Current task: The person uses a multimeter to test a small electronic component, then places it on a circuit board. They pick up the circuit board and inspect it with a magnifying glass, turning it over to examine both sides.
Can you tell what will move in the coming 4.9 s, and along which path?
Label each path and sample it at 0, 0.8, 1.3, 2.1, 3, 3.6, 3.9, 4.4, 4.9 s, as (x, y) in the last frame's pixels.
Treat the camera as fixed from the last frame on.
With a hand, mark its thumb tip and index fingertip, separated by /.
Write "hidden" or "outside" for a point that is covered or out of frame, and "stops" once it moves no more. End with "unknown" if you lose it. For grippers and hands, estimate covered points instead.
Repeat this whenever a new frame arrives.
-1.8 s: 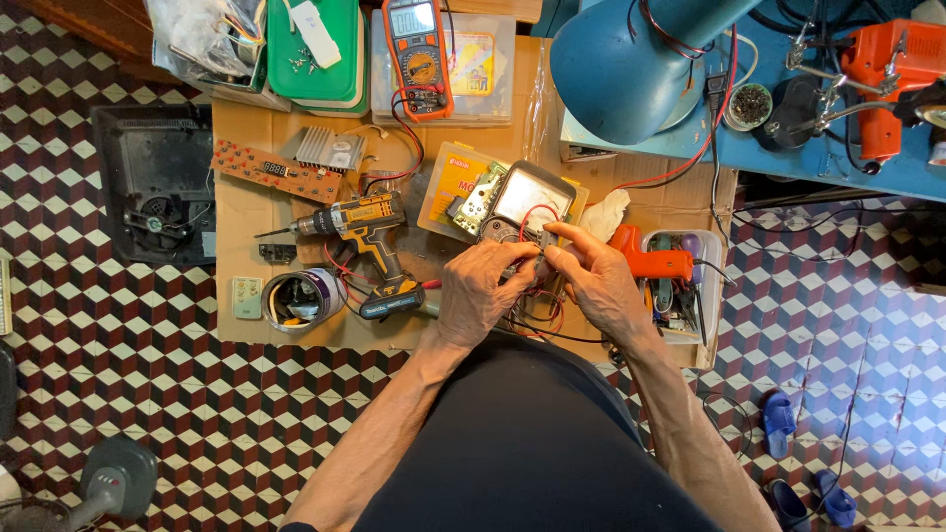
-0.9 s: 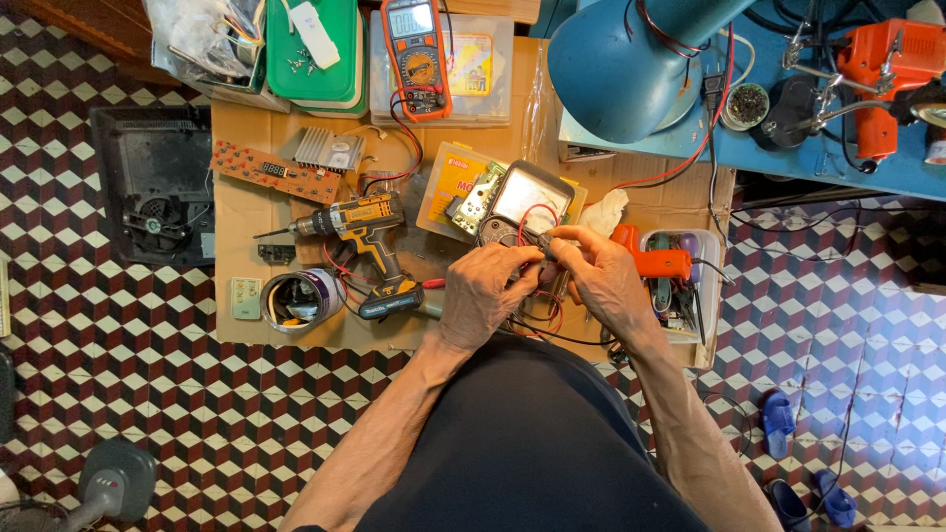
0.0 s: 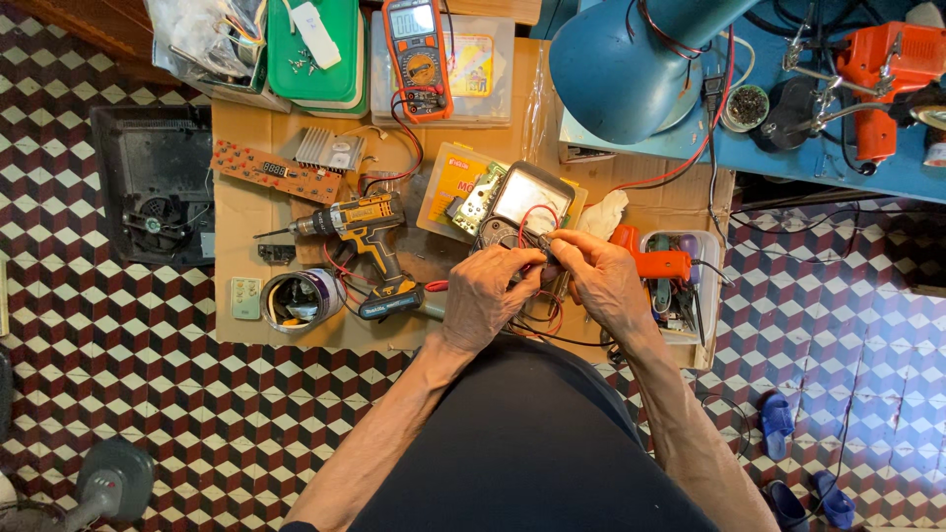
small flat grey electronic component with pins: (544, 242) (553, 239) (550, 237) (548, 238) (542, 238) (531, 233) stops
red test probe: (440, 285) (446, 291) (445, 292) (504, 273) (500, 273) (497, 268) stops
left hand: (541, 272)/(534, 260) (544, 265)/(537, 250) (539, 266)/(535, 253) (534, 258)/(536, 244) (529, 260)/(529, 246) (519, 248)/(515, 242) stops
right hand: (560, 243)/(550, 236) (567, 244)/(556, 229) (563, 245)/(556, 234) (561, 245)/(556, 232) (556, 243)/(549, 235) (566, 239)/(546, 228) (542, 257)/(537, 232) stops

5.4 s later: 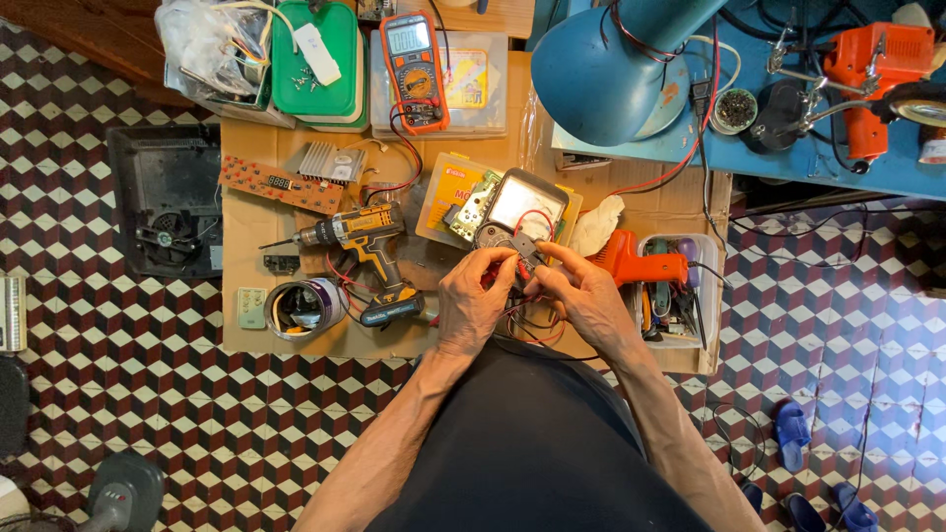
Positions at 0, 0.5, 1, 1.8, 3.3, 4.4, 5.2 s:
small flat grey electronic component with pins: (523, 244) (550, 238) (567, 228) (556, 236) (560, 237) (443, 238) hidden
red test probe: (492, 273) (500, 271) (512, 252) (509, 256) (506, 257) (520, 317) (633, 288)
black test probe: hidden (577, 309) (565, 297) (564, 299) (564, 304) hidden (628, 379)
left hand: (513, 261)/(508, 255) (527, 256)/(526, 242) (547, 242)/(543, 227) (536, 241)/(535, 225) (536, 246)/(538, 233) (467, 224)/(483, 226) (602, 104)/(595, 93)
right hand: (542, 270)/(536, 249) (556, 243)/(552, 242) (567, 237)/(562, 238) (554, 241)/(544, 251) (555, 243)/(546, 253) (498, 292)/(491, 285) (629, 304)/(613, 300)

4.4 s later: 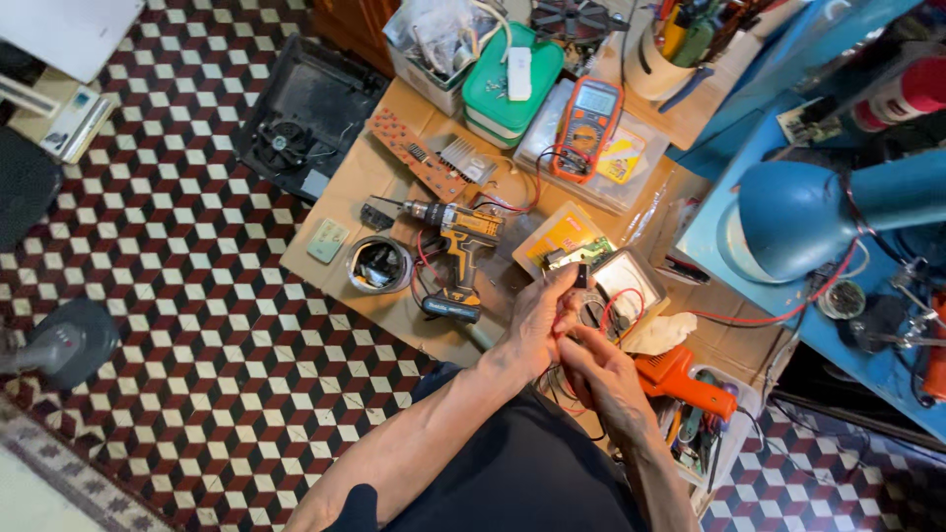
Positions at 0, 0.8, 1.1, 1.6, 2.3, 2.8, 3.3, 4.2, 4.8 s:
small flat grey electronic component with pins: (582, 275) hidden hidden (713, 229) stops
red test probe: (576, 372) (684, 400) (692, 413) (701, 424) (774, 454) (793, 478) (836, 487) (926, 505) (796, 399)
black test probe: hidden (619, 480) (611, 488) (637, 485) (673, 480) (670, 504) outside (772, 455) (687, 382)
black analog multimeter: (615, 300) (615, 300) (615, 300) (615, 300) (615, 300) (615, 300) (608, 293) (602, 282) (630, 282)
left hand: (569, 269)/(580, 278) (722, 230)/(719, 218) (737, 233)/(733, 211) (749, 260)/(736, 225) (738, 222)/(730, 210) (726, 242)/(739, 205) (608, 273)/(605, 271) (589, 292)/(575, 260) (611, 286)/(604, 267)
right hand: (571, 341)/(560, 331) (677, 412)/(658, 401) (681, 429)/(660, 415) (693, 433)/(667, 440) (767, 466)/(741, 440) (773, 489)/(748, 465) outside (876, 475)/(853, 462) (758, 389)/(735, 385)

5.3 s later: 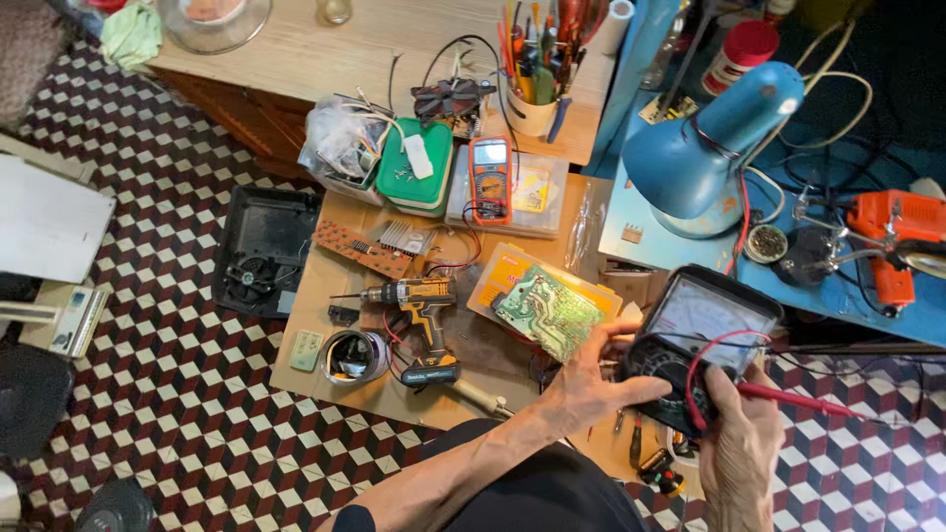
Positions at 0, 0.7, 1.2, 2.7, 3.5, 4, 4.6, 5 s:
red test probe: (791, 398) (741, 379) (773, 438) hidden hidden hidden hidden hidden
black test probe: (632, 408) (600, 447) stops
black analog multimeter: (698, 349) (588, 323) (550, 192) stops
green and brown circuit board: (548, 312) (548, 312) (548, 312) (549, 323) (574, 321) (584, 296) (572, 302) (602, 290)
left hand: (657, 392)/(638, 327) (582, 345)/(589, 333) (548, 206)/(539, 200) (501, 323)/(502, 306) (512, 310)/(525, 309) (525, 305)/(534, 290) (551, 281)/(555, 263) (602, 285)/(607, 264)
right hand: (716, 372)/(725, 347) (688, 376)/(684, 364) (730, 406)/(721, 399) (573, 357)/(566, 359) (622, 366)/(617, 362) (627, 349)/(624, 332) (604, 354)/(597, 347) (608, 331)/(594, 331)

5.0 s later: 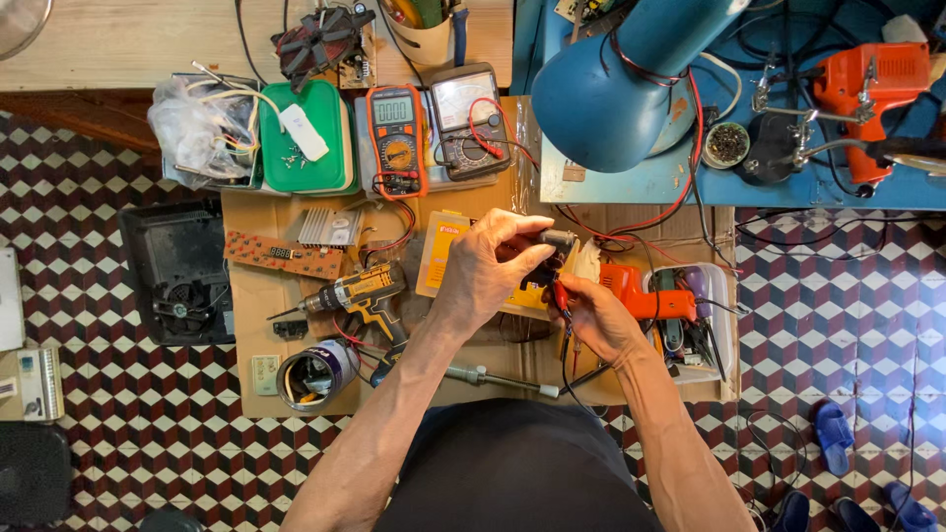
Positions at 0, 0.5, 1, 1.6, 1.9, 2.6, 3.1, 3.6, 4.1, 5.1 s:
green and brown circuit board: (548, 259) (555, 241) (555, 242) (554, 238) (553, 239) (552, 242) (550, 242) (510, 278) (513, 291) (510, 289)
left hand: (547, 251)/(548, 223) (569, 229)/(568, 197) (568, 227)/(567, 199) (565, 221)/(562, 194) (565, 221)/(560, 194) (564, 226)/(560, 199) (562, 226)/(557, 201) (510, 214)/(500, 212) (489, 224)/(484, 237) (480, 227)/(478, 239)
right hand: (569, 275)/(554, 277) (569, 247)/(555, 243) (571, 245)/(557, 240) (565, 252)/(553, 260) (562, 255)/(550, 264) (563, 254)/(553, 261) (563, 255)/(550, 264) (570, 278)/(562, 294) (583, 272)/(576, 291) (587, 272)/(573, 288)

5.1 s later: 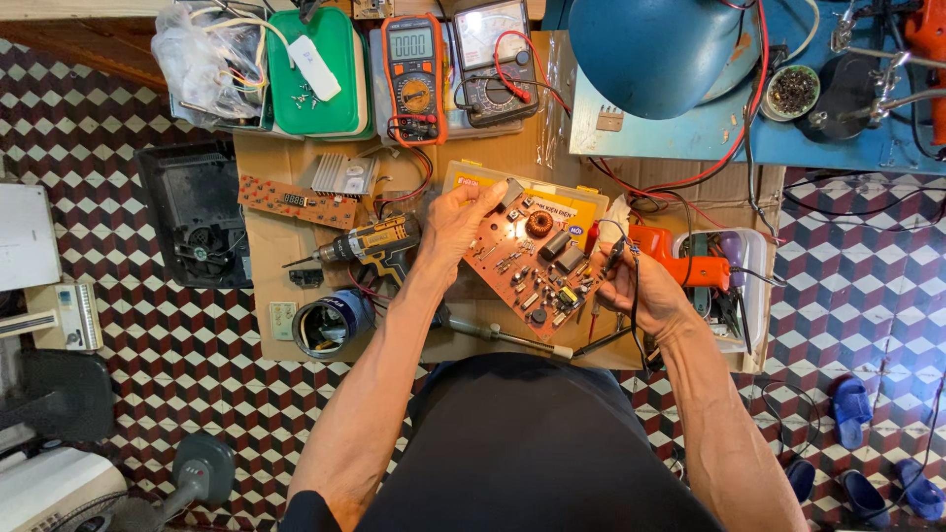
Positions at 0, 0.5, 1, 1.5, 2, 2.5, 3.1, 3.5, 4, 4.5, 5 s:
green and brown circuit board: (531, 256) (526, 258) (527, 259) (527, 261) (527, 261) (537, 227) (543, 222) (550, 221) (560, 222) stops
left hand: (500, 189)/(498, 201) (494, 192)/(492, 201) (494, 195)/(492, 202) (492, 198)/(492, 203) (491, 197)/(492, 203) (499, 179)/(494, 178) (513, 176)/(505, 174) (527, 183)/(520, 178) (547, 195)/(536, 187) (554, 198)/(543, 190) (556, 198)/(544, 192)
right hand: (617, 241)/(600, 258) (620, 241)/(599, 249) (616, 243)/(598, 253) (620, 244)/(599, 252) (623, 243)/(601, 252) (630, 197)/(599, 211) (576, 234)/(614, 179) (572, 242)/(638, 171) (575, 246)/(629, 172) (576, 247)/(624, 173) (576, 247)/(614, 180)

